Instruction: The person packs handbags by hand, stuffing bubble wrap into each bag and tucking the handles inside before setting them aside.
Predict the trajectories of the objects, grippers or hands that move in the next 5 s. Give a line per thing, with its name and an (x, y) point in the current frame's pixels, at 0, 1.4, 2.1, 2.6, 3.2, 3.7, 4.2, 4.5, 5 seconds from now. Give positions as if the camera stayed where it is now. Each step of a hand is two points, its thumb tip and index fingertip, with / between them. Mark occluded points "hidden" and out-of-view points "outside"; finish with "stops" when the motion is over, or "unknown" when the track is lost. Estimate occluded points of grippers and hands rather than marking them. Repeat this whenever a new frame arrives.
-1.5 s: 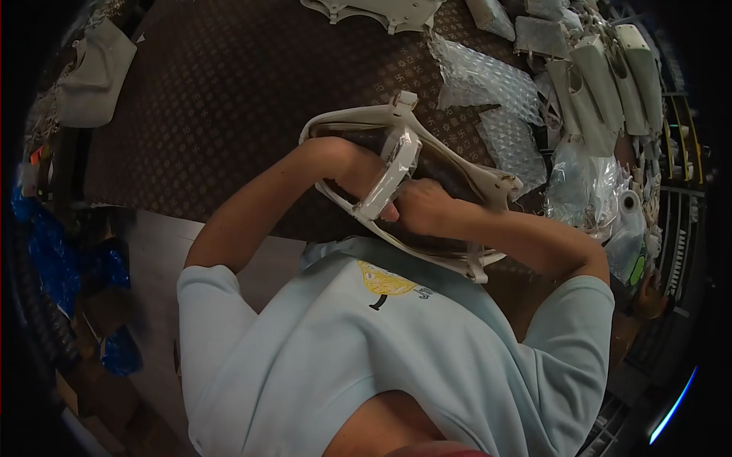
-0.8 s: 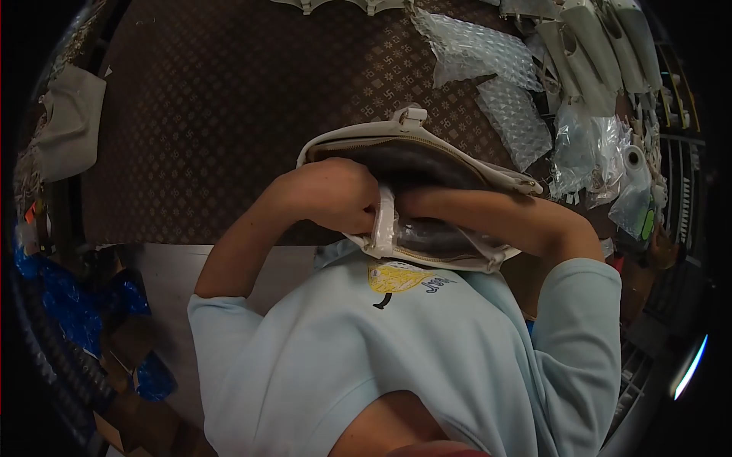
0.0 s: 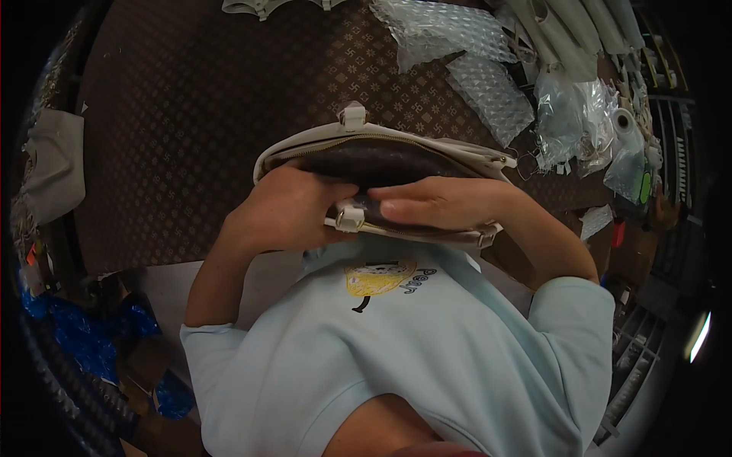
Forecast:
cream handbag: (383, 181) (386, 183) (389, 181) (384, 191) (382, 181) (400, 187) (396, 171) (364, 158) (239, 99)
left hand: (340, 241)/(348, 196) (357, 172)/(343, 164) (369, 208)/(352, 203) (370, 204)/(334, 219) (356, 186)/(326, 190) (311, 227)/(314, 192) (305, 196)/(299, 180) (273, 200)/(261, 178) (128, 245)/(122, 235)
right hand: (398, 203)/(384, 202) (458, 219)/(450, 201) (386, 196)/(385, 190) (352, 194)/(352, 195) (397, 193)/(418, 203) (548, 209)/(534, 148) (501, 229)/(486, 147) (463, 200)/(456, 134) (299, 26)/(303, 13)

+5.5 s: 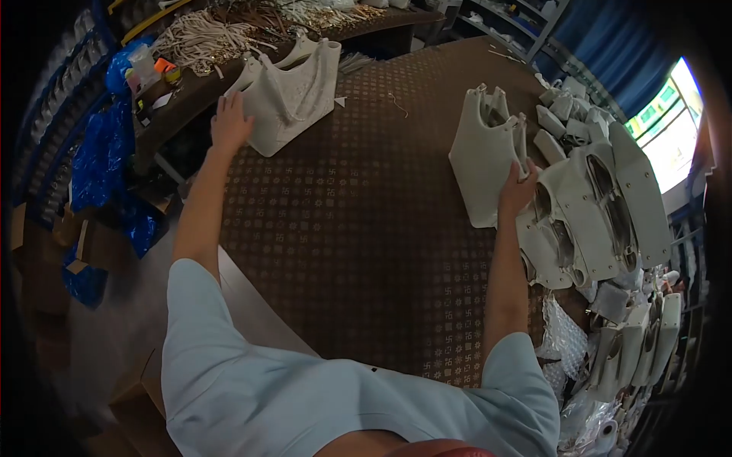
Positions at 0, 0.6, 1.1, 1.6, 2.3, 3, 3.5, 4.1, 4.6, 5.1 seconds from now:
cream handbag: (288, 96) (326, 129) (444, 341) (467, 399) (478, 386) (479, 387) (480, 381) (497, 332) (506, 362) (517, 361)
left hand: (248, 117)/(238, 93) (292, 142)/(287, 136) (425, 377)/(444, 358) (470, 391)/(481, 385) (463, 402)/(488, 382) (455, 383)/(483, 368) (458, 380)/(483, 367) (502, 314)/(503, 288) (501, 375)/(509, 350) (510, 372)/(519, 347)
right hand: (522, 163)/(535, 161) (509, 210)/(531, 194) (481, 374)/(486, 368) (469, 435)/(469, 427) (487, 408)/(487, 389) (446, 390)/(440, 374) (466, 383)/(464, 364) (513, 374)/(522, 357) (505, 404)/(512, 394) (549, 393)/(564, 384)

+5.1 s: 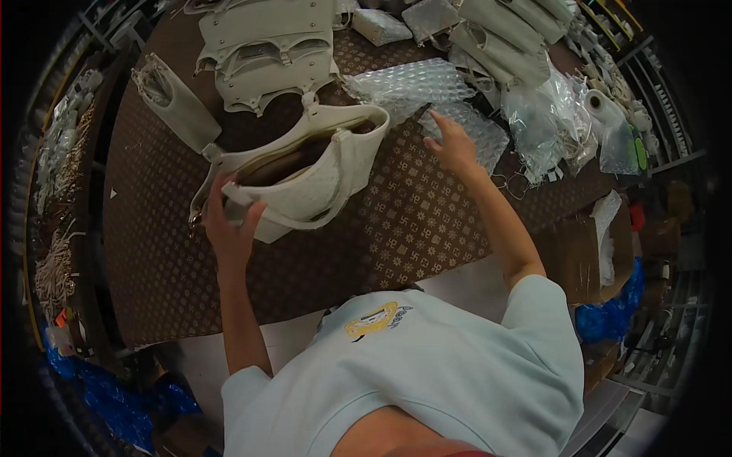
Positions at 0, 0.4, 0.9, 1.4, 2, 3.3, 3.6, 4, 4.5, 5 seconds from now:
cream handbag: (292, 171) (302, 169) (302, 169) (302, 169) (302, 169) (291, 186) (295, 174) (298, 170) (301, 166) (289, 206)
large bubble wrap sheet: (409, 87) (402, 91) (508, 70) (511, 164) (443, 163) (254, 76) outside (260, 242) (305, 235) (317, 212)
left hand: (257, 198)/(233, 178) (338, 241)/(329, 219) (440, 171)/(398, 142) (418, 214)/(448, 212) (470, 199)/(471, 197) (262, 187)/(266, 178) (282, 194)/(262, 164) (325, 187)/(305, 167) (314, 233)/(302, 234) (269, 214)/(267, 186)
right hand: (428, 137)/(434, 112) (420, 87)/(417, 74) (616, 128)/(611, 117) (579, 136)/(575, 133) (478, 195)/(480, 167) (392, 57)/(349, 12) unknown

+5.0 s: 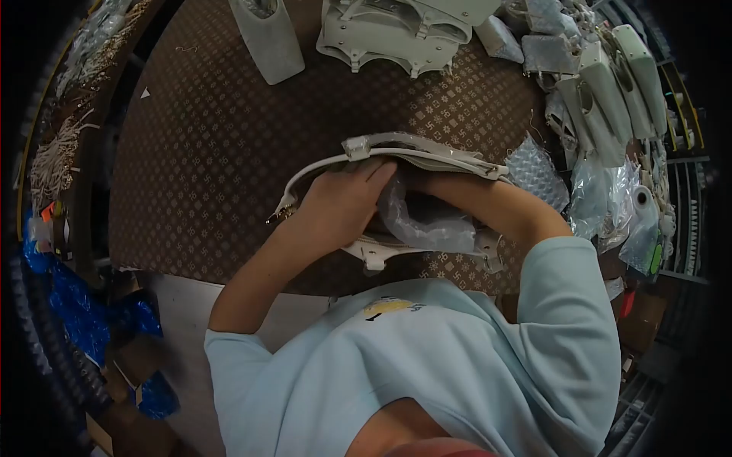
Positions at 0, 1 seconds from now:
large bubble wrap sheet: (421, 222) (417, 200)
left hand: (382, 211)/(392, 180) (373, 211)/(351, 172)
right hand: (375, 165)/(362, 153) (403, 176)/(394, 169)

